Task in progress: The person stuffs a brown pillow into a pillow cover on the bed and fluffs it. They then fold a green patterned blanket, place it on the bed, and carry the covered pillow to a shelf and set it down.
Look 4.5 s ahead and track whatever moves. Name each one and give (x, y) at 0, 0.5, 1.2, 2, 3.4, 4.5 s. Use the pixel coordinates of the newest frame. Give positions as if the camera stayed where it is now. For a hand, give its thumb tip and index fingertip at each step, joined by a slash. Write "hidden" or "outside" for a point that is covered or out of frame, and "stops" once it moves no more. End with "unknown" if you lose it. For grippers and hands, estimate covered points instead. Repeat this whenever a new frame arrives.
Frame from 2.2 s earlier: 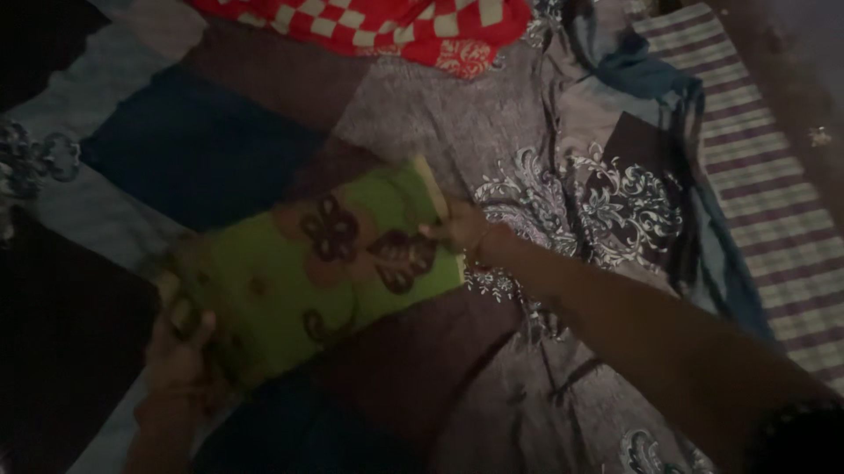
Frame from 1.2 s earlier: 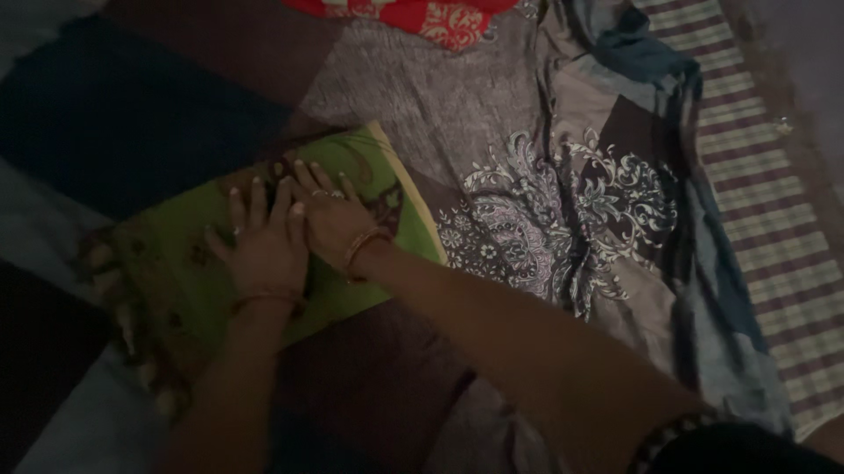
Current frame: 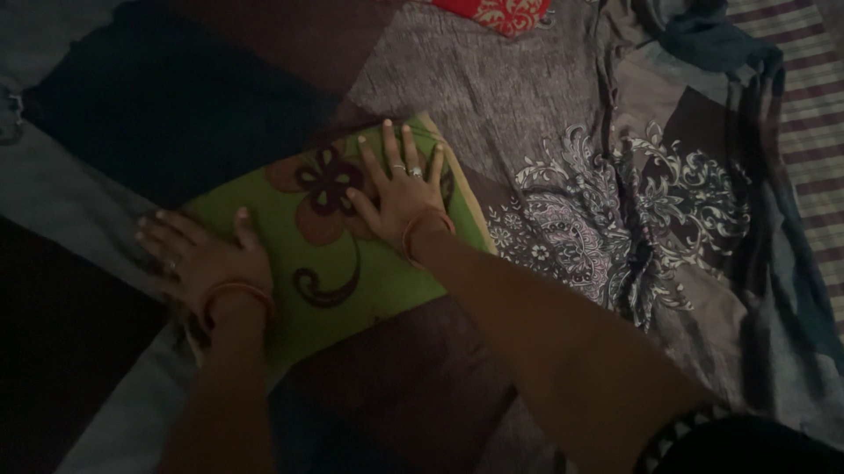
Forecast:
folded green floral blanket: (319, 242) (319, 242) (316, 224) (360, 272) hidden hidden
left hand: (237, 206)/(156, 211) (229, 225)/(142, 250) (227, 222)/(160, 269) (234, 266)/(245, 280) unknown
right hand: (349, 192)/(363, 139) (388, 186)/(407, 139) (409, 169)/(466, 168) (450, 223)/(487, 223) unknown

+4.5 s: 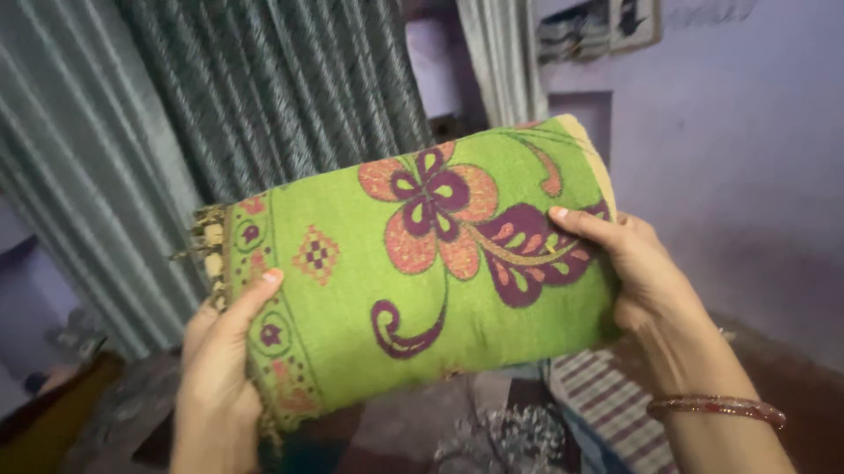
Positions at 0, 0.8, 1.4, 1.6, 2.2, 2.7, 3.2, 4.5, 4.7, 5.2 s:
folded green floral blanket: (406, 270) outside outside outside outside outside outside outside outside outside
left hand: (273, 276)/(273, 254) outside outside outside outside outside outside outside outside outside
right hand: (557, 215)/(548, 213) outside outside outside outside outside outside outside outside outside

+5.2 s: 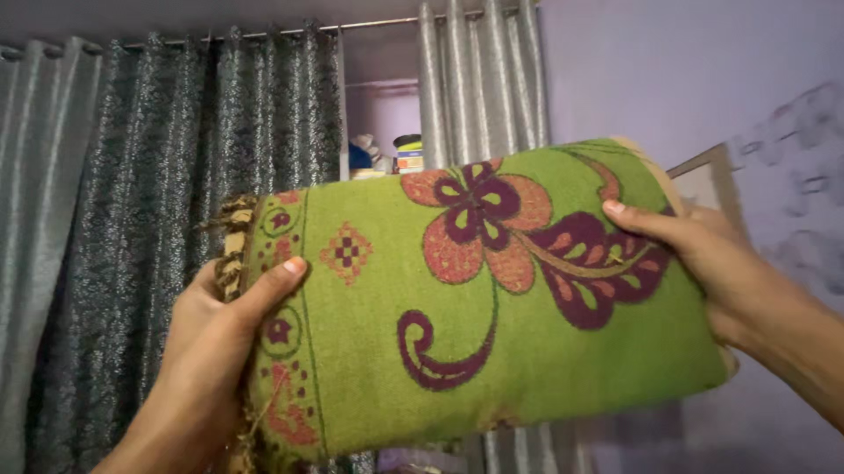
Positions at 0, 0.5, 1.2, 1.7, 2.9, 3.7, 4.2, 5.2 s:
folded green floral blanket: (468, 296) (447, 275) (412, 276) (406, 276) (440, 299) (445, 362) (442, 429) (434, 426)
left hand: (297, 270)/(291, 260) (317, 252)/(299, 246) (306, 261)/(299, 253) (308, 258)/(298, 253) (414, 266)/(395, 247) (430, 315)/(423, 303) (460, 409)/(456, 403) (463, 406)/(456, 399)
right hand: (614, 213)/(597, 226) (548, 219)/(535, 224) (511, 228)/(509, 233) (500, 231)/(499, 240) (500, 314)/(490, 321) (480, 386)/(466, 388) (473, 430)/(457, 444) (484, 419)/(503, 406)

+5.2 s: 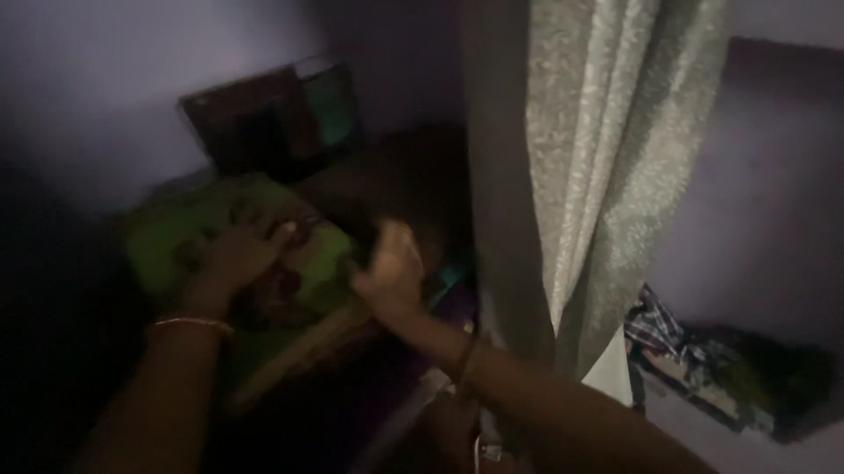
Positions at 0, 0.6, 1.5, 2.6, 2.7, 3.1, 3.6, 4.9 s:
folded green floral blanket: (251, 283) (254, 312) (254, 312) (254, 312) (254, 312) (254, 312) (254, 312) hidden
left hand: (295, 232)/(274, 214) (244, 235)/(227, 216) (269, 227)/(248, 207) (238, 326)/(226, 318) (215, 324)/(223, 290) (204, 281)/(204, 237) outside unknown
right hand: (349, 259)/(380, 221) (257, 259)/(271, 227) (276, 271)/(286, 249) (243, 331)/(237, 291) (235, 324)/(213, 268) (168, 240)/(81, 232) unknown

